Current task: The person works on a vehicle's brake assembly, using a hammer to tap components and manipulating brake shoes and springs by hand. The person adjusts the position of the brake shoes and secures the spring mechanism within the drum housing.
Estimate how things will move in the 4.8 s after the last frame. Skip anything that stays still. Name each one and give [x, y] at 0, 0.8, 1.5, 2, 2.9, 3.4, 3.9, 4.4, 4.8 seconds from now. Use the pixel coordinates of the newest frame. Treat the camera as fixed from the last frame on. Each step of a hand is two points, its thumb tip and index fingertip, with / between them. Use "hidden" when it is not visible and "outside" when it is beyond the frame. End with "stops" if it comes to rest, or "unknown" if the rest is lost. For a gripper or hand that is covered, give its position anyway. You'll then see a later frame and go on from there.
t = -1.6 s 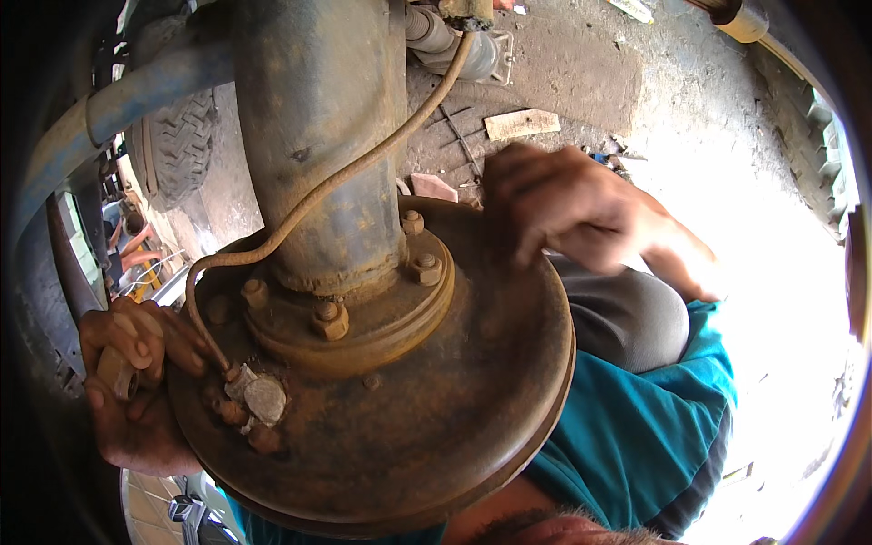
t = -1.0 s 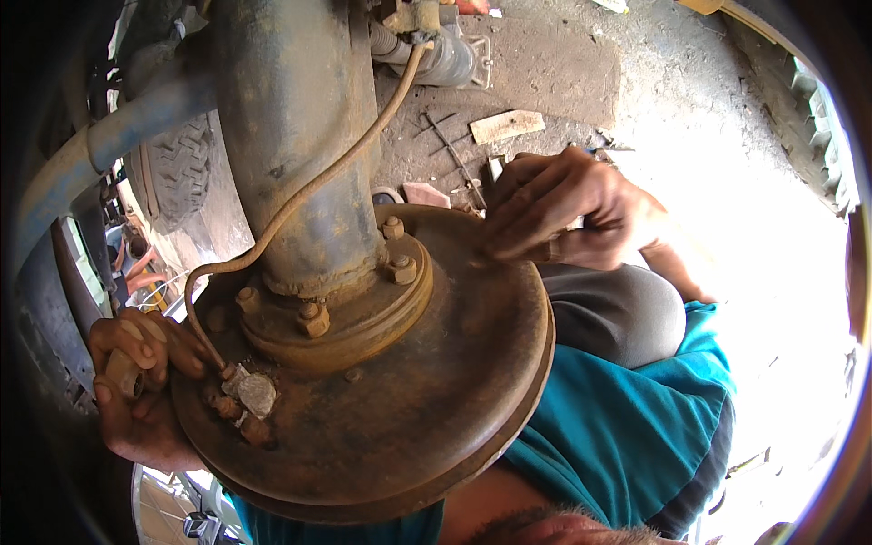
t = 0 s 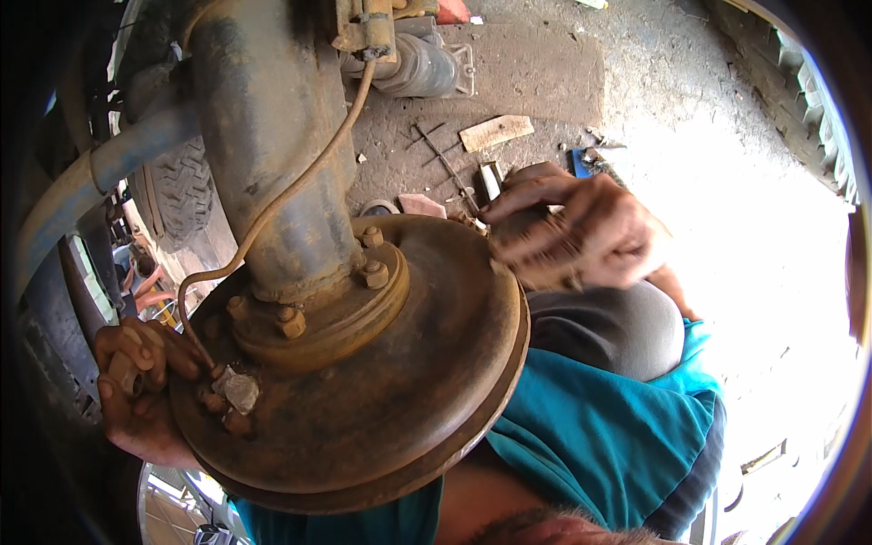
piece of sandpaper: [507, 268] [493, 258] [482, 249] hidden hidden hidden [508, 256] [434, 271] [406, 323]
left hand: [99, 375]/[144, 356] [108, 408]/[136, 358] [98, 388]/[147, 367] [100, 391]/[141, 359] [100, 380]/[147, 351] [97, 385]/[145, 353] [96, 382]/[146, 349] [99, 377]/[150, 346] [103, 376]/[155, 342]
right hand: [563, 279]/[524, 285] [519, 240]/[477, 263] [489, 239]/[476, 268] [482, 200]/[434, 210] [457, 228]/[425, 238] [506, 242]/[477, 266] [511, 278]/[481, 275] [434, 278]/[370, 251] [419, 300]/[355, 290]

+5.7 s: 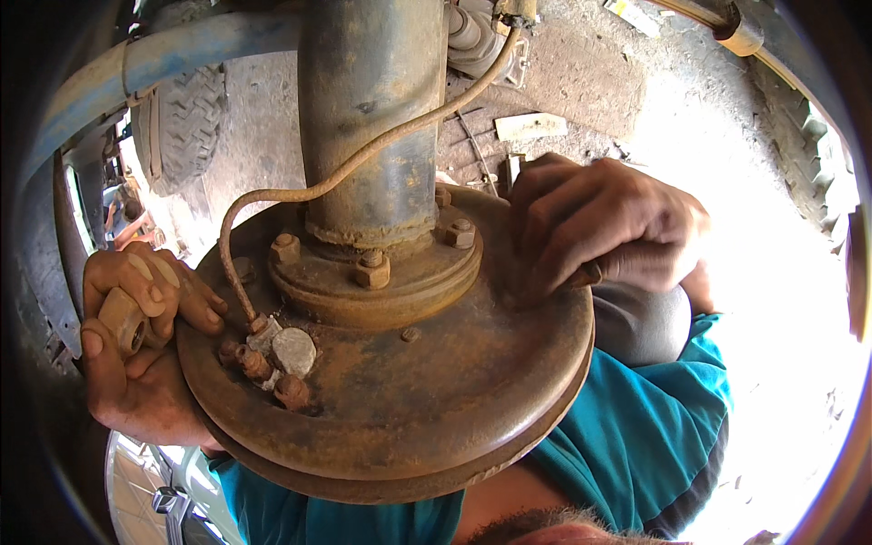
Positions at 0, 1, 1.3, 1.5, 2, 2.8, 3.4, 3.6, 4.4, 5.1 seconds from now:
piece of sandpaper: [575, 278] [494, 370] [533, 331] [544, 326] [481, 344] [522, 370] [404, 408] [330, 380] [421, 393] [550, 464]
large hex lug nut: [124, 322] [128, 296] [128, 294] [143, 280] [125, 290] [222, 186] [219, 191] [218, 187] [234, 160] [218, 166]
left hand: [79, 335]/[148, 293] [77, 303]/[152, 260] [78, 307]/[161, 258] [80, 277]/[163, 239] [68, 297]/[154, 266] [190, 163]/[245, 197] [186, 170]/[241, 206] [185, 168]/[240, 201] [192, 152]/[246, 172] [182, 146]/[236, 181]
right hand: [580, 288]/[547, 303] [562, 342]/[494, 345] [581, 338]/[525, 323] [584, 338]/[550, 313] [501, 387]/[486, 319] [647, 387]/[539, 386] outside/[442, 461] [452, 526]/[392, 442] [530, 511]/[443, 447] [567, 462]/[511, 426]

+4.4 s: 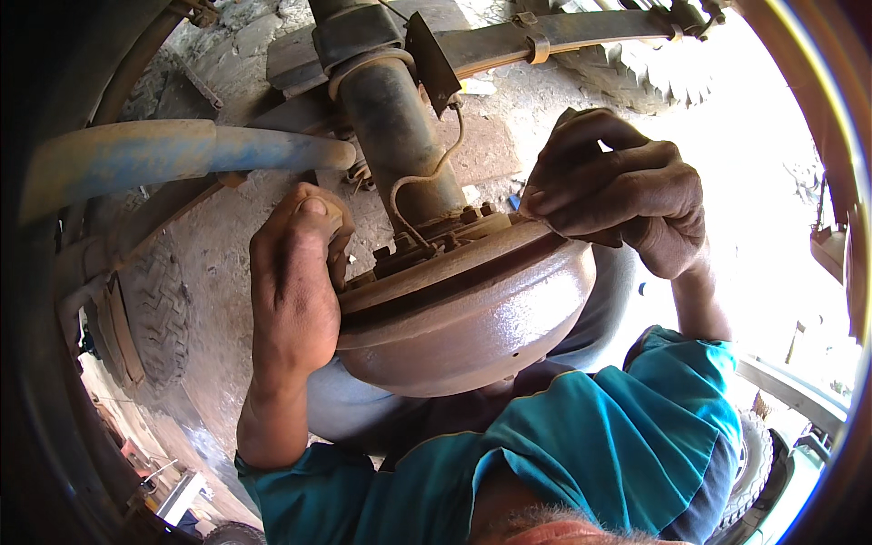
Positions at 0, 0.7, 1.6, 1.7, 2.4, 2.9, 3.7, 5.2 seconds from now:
piece of sandpaper: [534, 215] [606, 216] [601, 220] [603, 224] [602, 243] [559, 249] [590, 241] [595, 236]
left hand: [301, 206]/[333, 232] [304, 192]/[334, 231] [310, 199]/[333, 233] [311, 197]/[335, 230] [310, 190]/[345, 218] [299, 195]/[330, 232] [299, 190]/[328, 224] [306, 193]/[334, 222]
right hand: [621, 220]/[564, 226] [612, 215]/[575, 209] [604, 199]/[555, 205] [603, 203]/[554, 209] [599, 232]/[552, 219] [554, 230]/[509, 235] [606, 219]/[544, 216] [586, 216]/[546, 231]

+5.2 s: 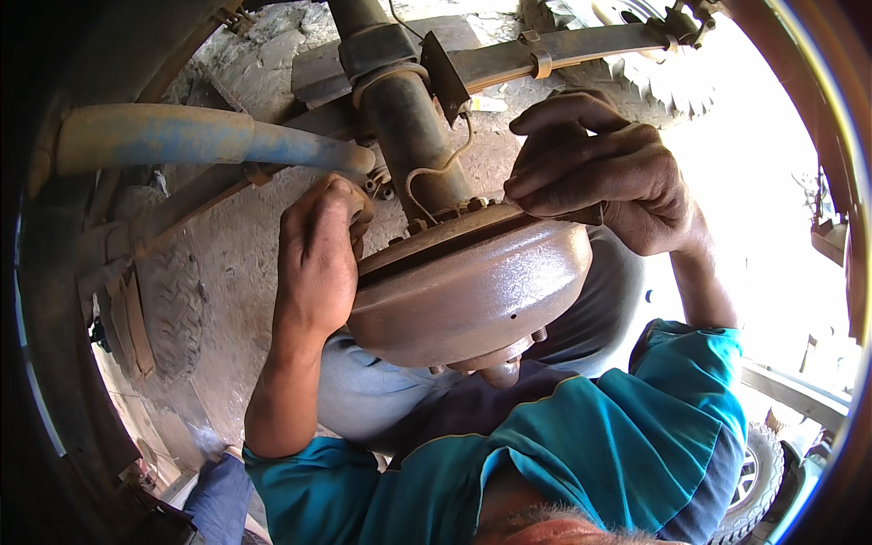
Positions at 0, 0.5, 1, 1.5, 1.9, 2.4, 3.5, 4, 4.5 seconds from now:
piece of sandpaper: [583, 215] [520, 237] [546, 229] [525, 245] [507, 259] [513, 248] [535, 215] [536, 214] [494, 164]
large hex lug nut: [358, 204] [362, 206] [363, 206] [375, 205] [377, 203] hidden hidden [334, 207] [357, 195]
left hand: [332, 181]/[355, 211] [339, 179]/[367, 196] [340, 185]/[362, 202] [352, 180]/[369, 220] [356, 182]/[374, 219] [356, 187]/[370, 213] [355, 84]/[362, 107] [334, 194]/[334, 201] [366, 196]/[352, 193]
right hand: [576, 199]/[538, 210] [520, 216]/[488, 229] [531, 210]/[503, 224] [511, 240]/[497, 238] [491, 243]/[467, 243] [495, 250]/[472, 241] [532, 205]/[508, 211] [526, 229]/[515, 202] [501, 222]/[520, 210]

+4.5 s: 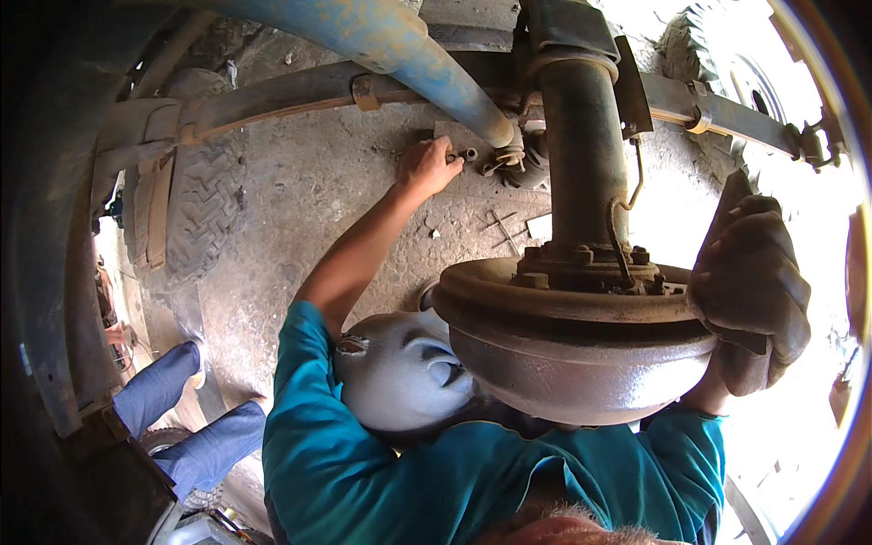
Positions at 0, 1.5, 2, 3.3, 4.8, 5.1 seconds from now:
piece of sandpaper: [722, 259] [725, 226] [723, 227] [715, 322] [699, 248] [702, 238]
left hand: [461, 162]/[446, 153] [453, 149]/[445, 143] [457, 163]/[456, 145] [449, 168]/[446, 197] [515, 223]/[500, 232] [563, 264]/[521, 285]
right hand: [724, 334]/[709, 306] [709, 378]/[714, 334] [723, 363]/[711, 324] [716, 308]/[706, 299] [700, 278]/[689, 233] [704, 264]/[685, 235]

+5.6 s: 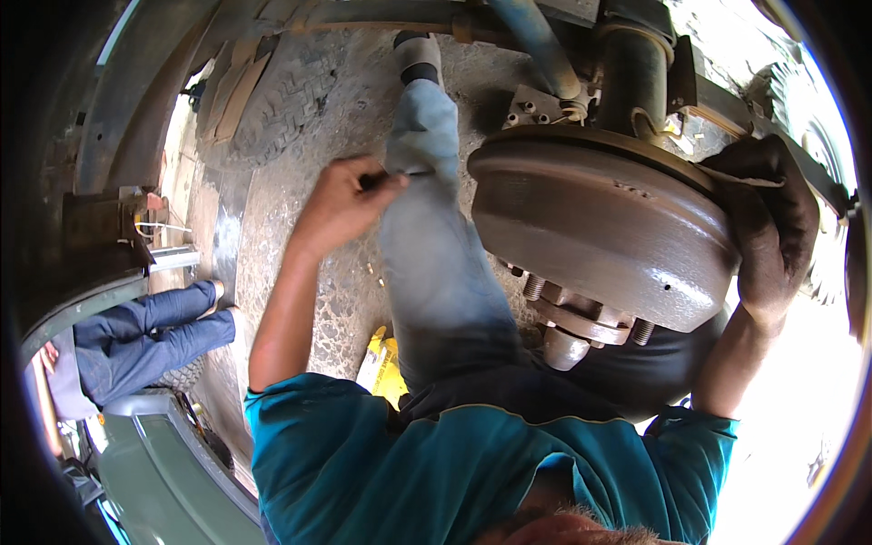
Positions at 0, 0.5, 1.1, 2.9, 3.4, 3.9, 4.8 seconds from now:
piece of sandpaper: [736, 174] [731, 173] [725, 152] hidden hidden hidden hidden
left hand: [398, 181]/[385, 187] [424, 223]/[402, 227] [378, 291]/[346, 291] [661, 102]/[654, 103] [651, 69]/[642, 68] [669, 74]/[653, 80] [683, 78]/[653, 111]
right hand: [739, 193]/[719, 166] [742, 197]/[720, 169] [715, 168]/[706, 153] [731, 143]/[713, 147] [707, 146]/[709, 124] [716, 135]/[713, 118] [734, 141]/[723, 140]

